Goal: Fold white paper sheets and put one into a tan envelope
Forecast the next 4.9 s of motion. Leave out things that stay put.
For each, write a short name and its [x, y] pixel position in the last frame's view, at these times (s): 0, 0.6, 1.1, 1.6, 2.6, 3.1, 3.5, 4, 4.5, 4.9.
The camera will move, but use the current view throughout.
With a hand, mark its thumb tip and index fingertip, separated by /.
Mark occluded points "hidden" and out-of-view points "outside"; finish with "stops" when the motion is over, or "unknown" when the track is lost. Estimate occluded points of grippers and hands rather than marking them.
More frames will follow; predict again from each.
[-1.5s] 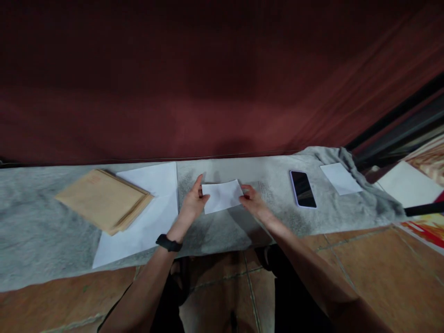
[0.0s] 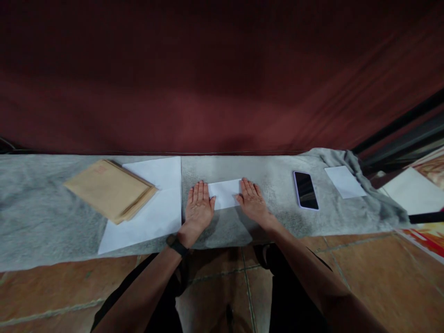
left hand: [214, 198]/[207, 184] [230, 216]/[227, 198] [223, 211]/[217, 193] [223, 204]/[220, 189] [220, 201]/[213, 185] [218, 210]/[224, 198] [214, 201]/[220, 198] [214, 192]/[211, 183] [212, 197]/[210, 185] [223, 202]/[225, 187]
right hand: [237, 196]/[241, 182] [227, 206]/[227, 191] [236, 203]/[237, 187] [234, 200]/[233, 187] [237, 198]/[239, 183] [233, 207]/[234, 189] [238, 202]/[233, 192] [242, 186]/[239, 190] [245, 187]/[244, 184] [225, 198]/[224, 188]

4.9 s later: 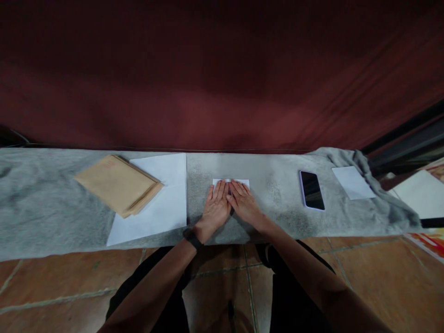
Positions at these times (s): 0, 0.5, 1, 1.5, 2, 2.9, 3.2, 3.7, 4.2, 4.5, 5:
folded white paper: [231, 191] [230, 192] [232, 192] [231, 192] [230, 192] [232, 168] [233, 191] stops
left hand: [228, 199]/[229, 185] [228, 198]/[220, 182] [229, 199]/[218, 183] [231, 207]/[233, 191] [222, 201]/[218, 186] [210, 183]/[206, 164] [232, 200]/[233, 186] [234, 202]/[235, 187] [227, 196]/[222, 181] [224, 196]/[217, 181] [231, 206]/[233, 189]
right hand: [229, 196]/[228, 185] [235, 198]/[238, 183] [243, 198]/[248, 183] [229, 204]/[231, 188] [240, 198]/[242, 184] [248, 182]/[241, 182] [244, 201]/[238, 201] [234, 199]/[232, 186] [240, 198]/[244, 182] [245, 196]/[251, 182] [233, 204]/[234, 189]

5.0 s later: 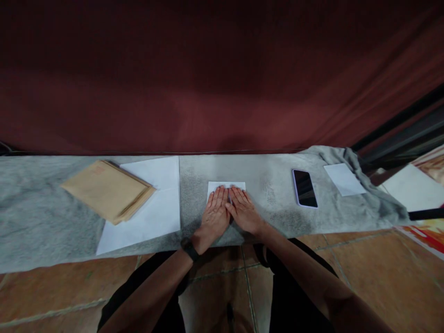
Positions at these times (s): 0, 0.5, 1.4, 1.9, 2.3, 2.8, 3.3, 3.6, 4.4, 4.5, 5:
left hand: [225, 207]/[227, 190] [229, 209]/[221, 191] [224, 210]/[222, 194] [219, 213]/[213, 198] [221, 204]/[223, 190] [220, 200]/[216, 186] [217, 205]/[213, 188] [228, 223]/[230, 203] [222, 210]/[220, 194] [226, 208]/[226, 192] [222, 200]/[220, 185]
right hand: [227, 205]/[228, 190] [232, 205]/[236, 189] [223, 203]/[223, 191] [237, 202]/[241, 190] [222, 198]/[223, 188] [227, 199]/[232, 185] [235, 199]/[240, 187] [222, 213]/[221, 199] [230, 201]/[230, 190] [227, 200]/[225, 190] [226, 197]/[229, 186]

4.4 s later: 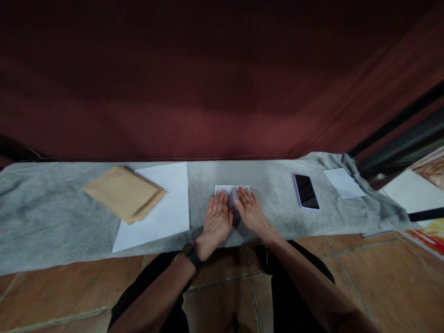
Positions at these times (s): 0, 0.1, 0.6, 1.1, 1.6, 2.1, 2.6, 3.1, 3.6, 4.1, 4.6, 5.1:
left hand: [229, 211]/[225, 197] [232, 210]/[231, 195] [228, 202]/[226, 188] [229, 201]/[217, 187] [224, 202]/[214, 189] [231, 217]/[227, 200] [227, 212]/[226, 198] [220, 209]/[225, 203] [219, 190]/[216, 188] [216, 195]/[215, 182] [228, 206]/[227, 193] [228, 209]/[217, 193]
right hand: [236, 202]/[236, 193] [233, 201]/[230, 193] [232, 200]/[234, 189] [238, 201]/[245, 188] [242, 202]/[249, 188] [235, 212]/[237, 197] [240, 210]/[244, 194] [237, 211]/[241, 193] [248, 190]/[248, 196] [248, 192]/[249, 182] [232, 205]/[231, 193] [238, 205]/[242, 191]

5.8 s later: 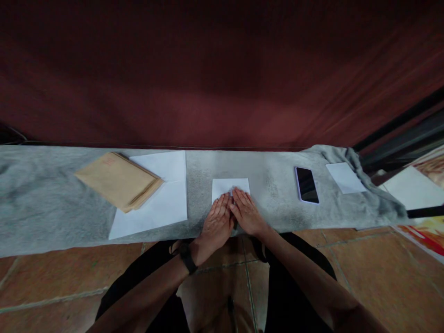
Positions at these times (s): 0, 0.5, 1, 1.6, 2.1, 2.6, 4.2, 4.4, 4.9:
left hand: [230, 216]/[231, 198] [225, 211]/[218, 194] [231, 201]/[234, 184] [231, 199]/[226, 184] [232, 198]/[225, 183] [225, 199]/[222, 184] [141, 186]/[113, 181] [133, 188]/[94, 189] [129, 193]/[101, 199]
right hand: [232, 207]/[232, 192] [237, 206]/[243, 190] [229, 193]/[229, 183] [234, 196]/[239, 182] [242, 193]/[248, 181] [229, 198]/[230, 185] [236, 195]/[242, 182] unknown

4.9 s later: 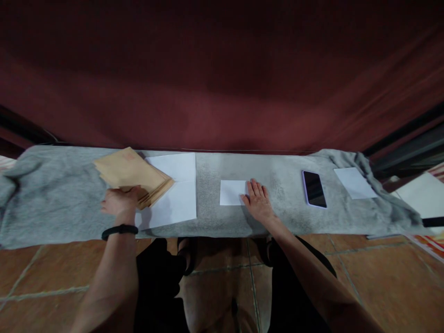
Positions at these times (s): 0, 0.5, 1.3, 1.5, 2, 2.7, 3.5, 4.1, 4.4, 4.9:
folded white paper: [237, 192] [238, 192] [238, 192] [238, 191] [238, 192] [239, 191] [237, 192] [240, 193] [236, 177] [238, 194]
tan envelope: [129, 172] [155, 165] [183, 170] stops
left hand: [144, 191]/[120, 195] [168, 179]/[153, 185] [245, 205]/[240, 189] [244, 203]/[235, 185] [240, 203]/[233, 184] [235, 209]/[236, 193] [230, 201]/[225, 189] [228, 197]/[224, 182] [221, 186]/[217, 167] [241, 206]/[240, 192]
right hand: [243, 196]/[249, 183] [243, 196]/[248, 183] [241, 198]/[236, 186] [238, 197]/[237, 185] [246, 195]/[249, 182] [233, 203]/[232, 188] [248, 191]/[248, 179] [250, 186]/[248, 182] [255, 180]/[250, 180] [255, 202]/[244, 200]

